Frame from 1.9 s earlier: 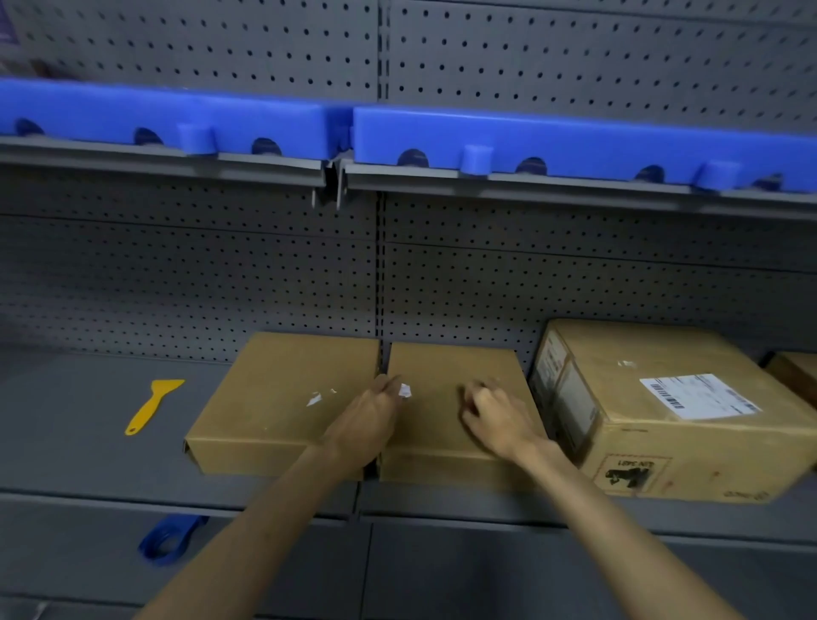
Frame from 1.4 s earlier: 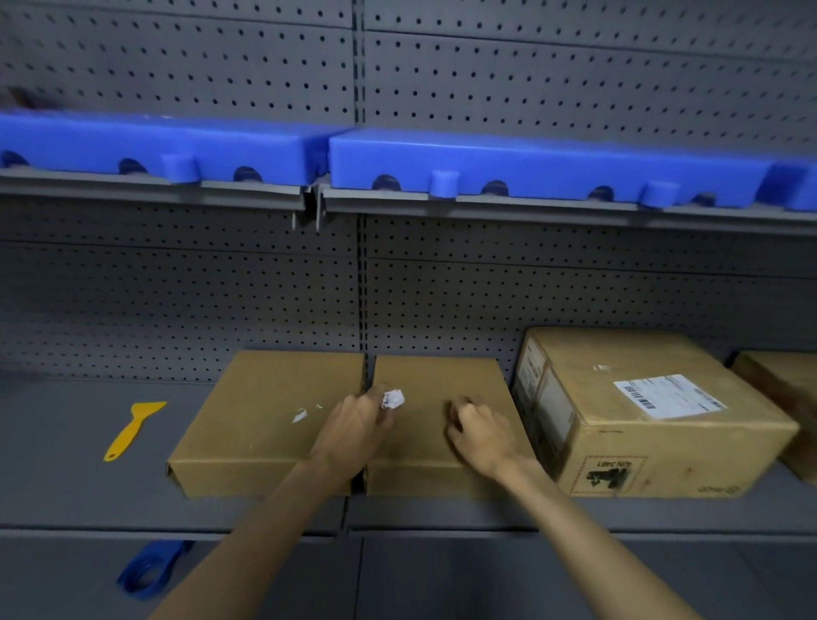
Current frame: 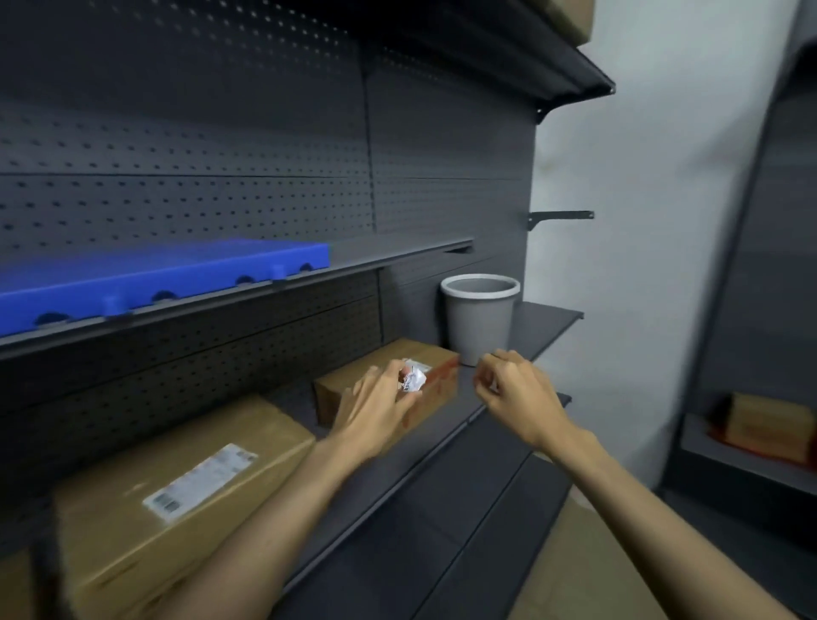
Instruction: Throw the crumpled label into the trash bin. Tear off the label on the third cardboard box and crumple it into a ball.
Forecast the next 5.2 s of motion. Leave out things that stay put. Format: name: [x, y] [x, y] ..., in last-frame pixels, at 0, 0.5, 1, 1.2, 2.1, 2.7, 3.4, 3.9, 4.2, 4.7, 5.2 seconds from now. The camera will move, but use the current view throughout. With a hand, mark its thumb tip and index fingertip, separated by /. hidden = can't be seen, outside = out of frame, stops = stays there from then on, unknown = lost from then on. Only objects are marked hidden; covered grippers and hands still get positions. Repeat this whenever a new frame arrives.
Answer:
crumpled white label: [412, 376] [510, 332] [504, 282] [495, 277] [496, 284] [495, 285] hidden hidden hidden hidden hidden
left hand: [417, 388]/[409, 368] [510, 339]/[507, 327] [507, 284]/[502, 277] [497, 280]/[492, 274] [488, 281]/[492, 285] [489, 278]/[491, 281] [490, 264]/[489, 275] [421, 320]/[413, 331] [349, 420]/[336, 442] [225, 544]/[215, 572] [159, 502]/[143, 523]
right hand: [479, 383]/[485, 383] [549, 335]/[557, 340] [537, 286]/[545, 289] [532, 278]/[538, 281] [519, 266]/[517, 270] [522, 267]/[520, 271] [512, 268]/[514, 274] [449, 311]/[448, 318] [398, 369]/[398, 379] [296, 456]/[301, 466] [209, 462]/[210, 472]

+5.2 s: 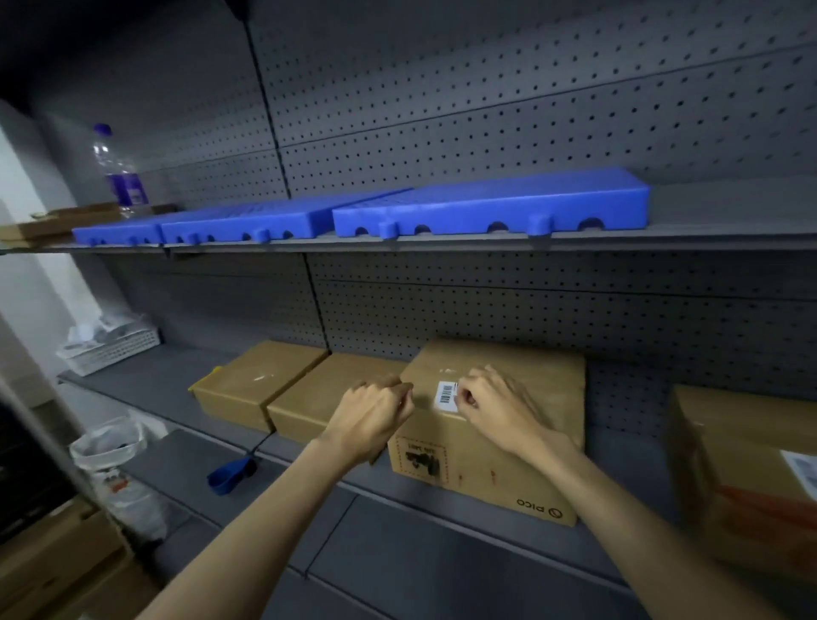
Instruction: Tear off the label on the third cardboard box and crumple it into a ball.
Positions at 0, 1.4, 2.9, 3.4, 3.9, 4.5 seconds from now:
white shipping label: [449, 396] [449, 396] [482, 396] [468, 394] [481, 393] [472, 387]
right hand: [460, 388]/[462, 396] [451, 383]/[451, 392] [434, 403]/[441, 413] [464, 376]/[465, 386] [439, 397]/[445, 405] [474, 368]/[476, 381]

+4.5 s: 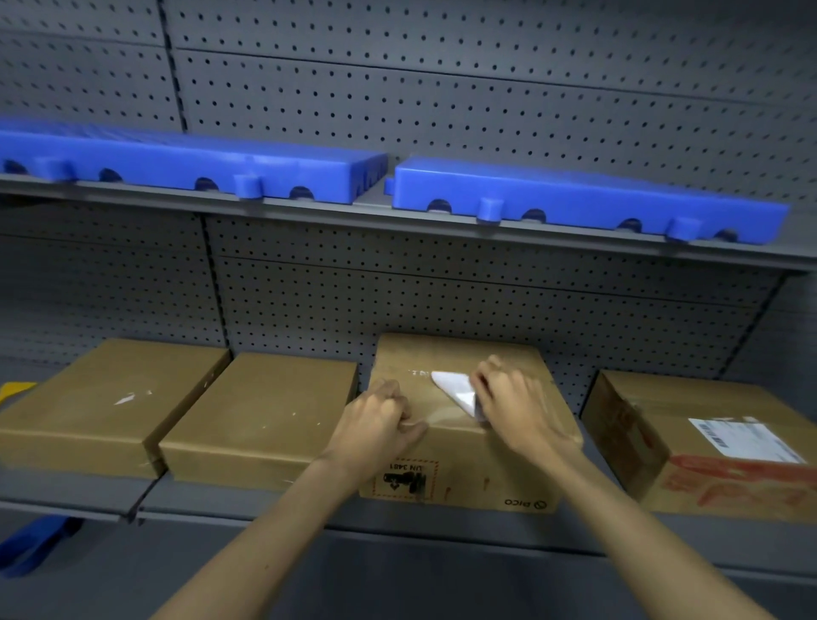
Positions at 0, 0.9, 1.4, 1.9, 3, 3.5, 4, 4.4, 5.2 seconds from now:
white shipping label: [458, 390] [556, 364] [462, 395] [443, 398] [498, 405] [462, 402] [456, 405] [481, 413] [441, 393]
left hand: [427, 414]/[410, 407] [434, 419]/[411, 406] [479, 421]/[436, 339] [432, 400]/[425, 416] [463, 439]/[434, 356] [455, 414]/[459, 382] [453, 409]/[452, 415] [487, 423]/[474, 370] [448, 399]/[431, 414]
right hand: [482, 373]/[482, 386] [577, 346]/[566, 349] [482, 376]/[469, 385] [456, 385]/[459, 395] [516, 388]/[516, 394] [489, 398]/[482, 404] [468, 407]/[471, 403] [497, 380]/[493, 397] [498, 396]/[521, 421]

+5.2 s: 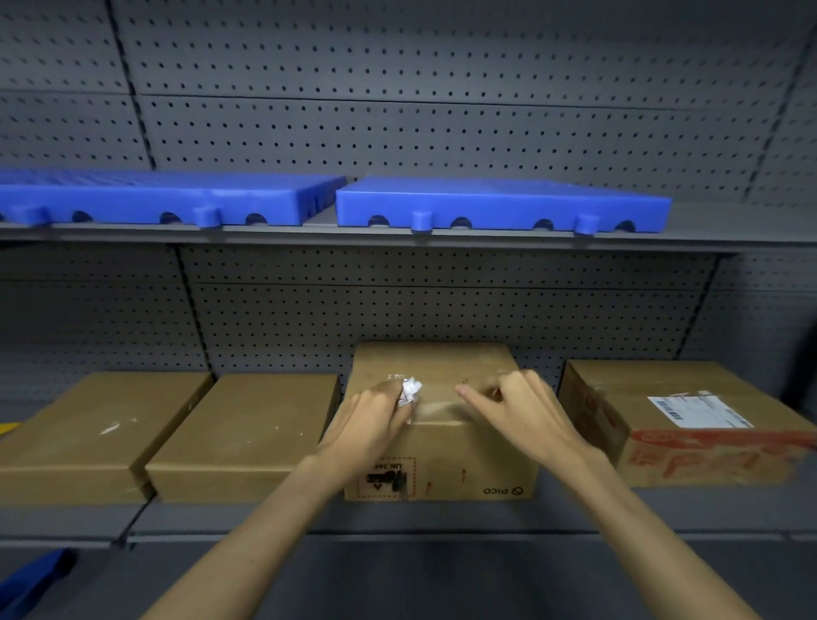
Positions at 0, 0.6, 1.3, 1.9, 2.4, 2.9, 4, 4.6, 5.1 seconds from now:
white shipping label: [408, 391] [422, 411] [441, 393] [429, 402] [384, 402] [378, 402] stops
left hand: [414, 395]/[400, 411] [433, 388]/[429, 422] [447, 411]/[440, 361] [435, 405]/[431, 384] [390, 405]/[380, 410] [388, 406]/[371, 419] [384, 403]/[361, 420] stops
right hand: [457, 387]/[483, 409] [416, 412]/[417, 393] [436, 390]/[444, 412] [433, 394]/[430, 411] [459, 408]/[463, 414] [467, 386]/[473, 396] [444, 396]/[448, 402] [453, 399]/[460, 405] [410, 392]/[412, 397]

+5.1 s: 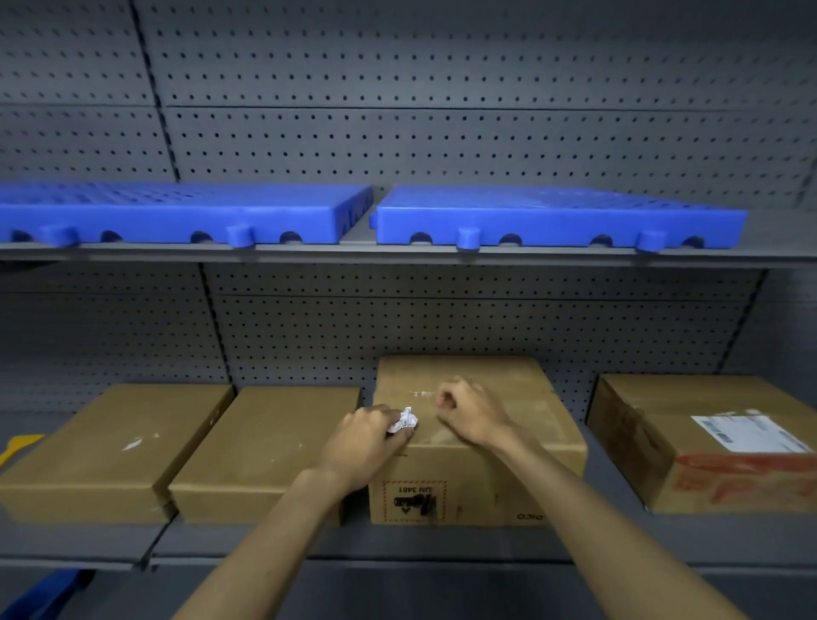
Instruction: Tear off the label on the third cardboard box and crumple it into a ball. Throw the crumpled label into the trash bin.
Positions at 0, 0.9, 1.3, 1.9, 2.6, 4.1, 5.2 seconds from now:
white shipping label: [403, 421] [447, 390] [622, 384] outside outside outside hidden
left hand: [413, 422]/[395, 441] [450, 390]/[432, 418] [631, 397]/[597, 403] outside outside outside outside
right hand: [440, 410]/[442, 416] [543, 421]/[544, 430] [713, 412]/[713, 415] outside outside outside outside

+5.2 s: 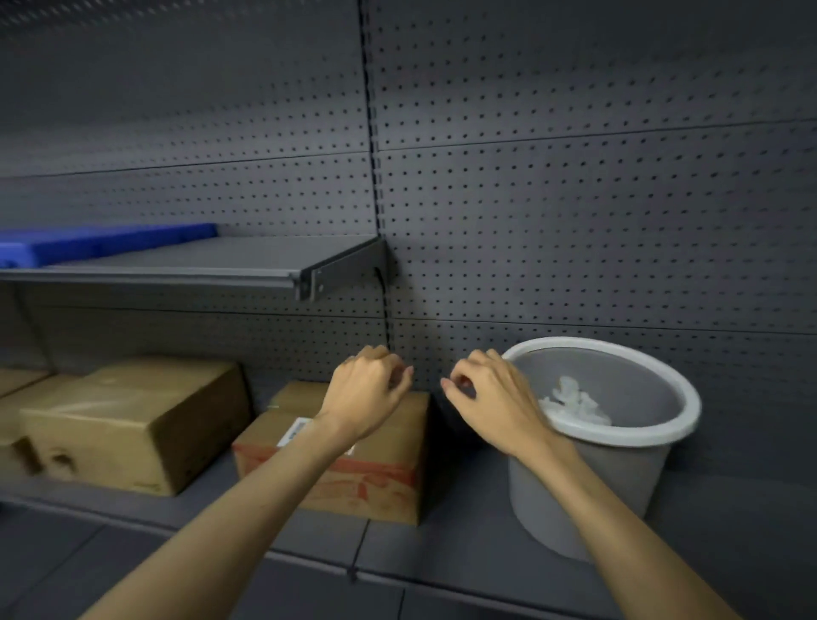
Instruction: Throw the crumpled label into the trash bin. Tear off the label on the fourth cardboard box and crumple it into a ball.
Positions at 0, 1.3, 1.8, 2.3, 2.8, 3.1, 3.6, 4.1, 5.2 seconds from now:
white shipping label: [296, 432] [296, 432] [296, 432] [296, 432] [297, 426] [302, 428] [306, 427] [295, 428] [312, 427]
left hand: [410, 366]/[396, 380] [250, 442]/[258, 435] [250, 436]/[257, 437] [252, 438]/[253, 440] [249, 436]/[253, 438] [248, 437]/[251, 439] [248, 435]/[252, 436] [249, 437]/[254, 437] [261, 443]/[273, 432]
right hand: [442, 379]/[457, 389] [279, 443]/[288, 449] [279, 438]/[287, 441] [276, 432]/[284, 432] [277, 420]/[283, 428] [278, 437]/[285, 440] [289, 432]/[288, 433] [316, 459]/[303, 450] [295, 442]/[299, 446]

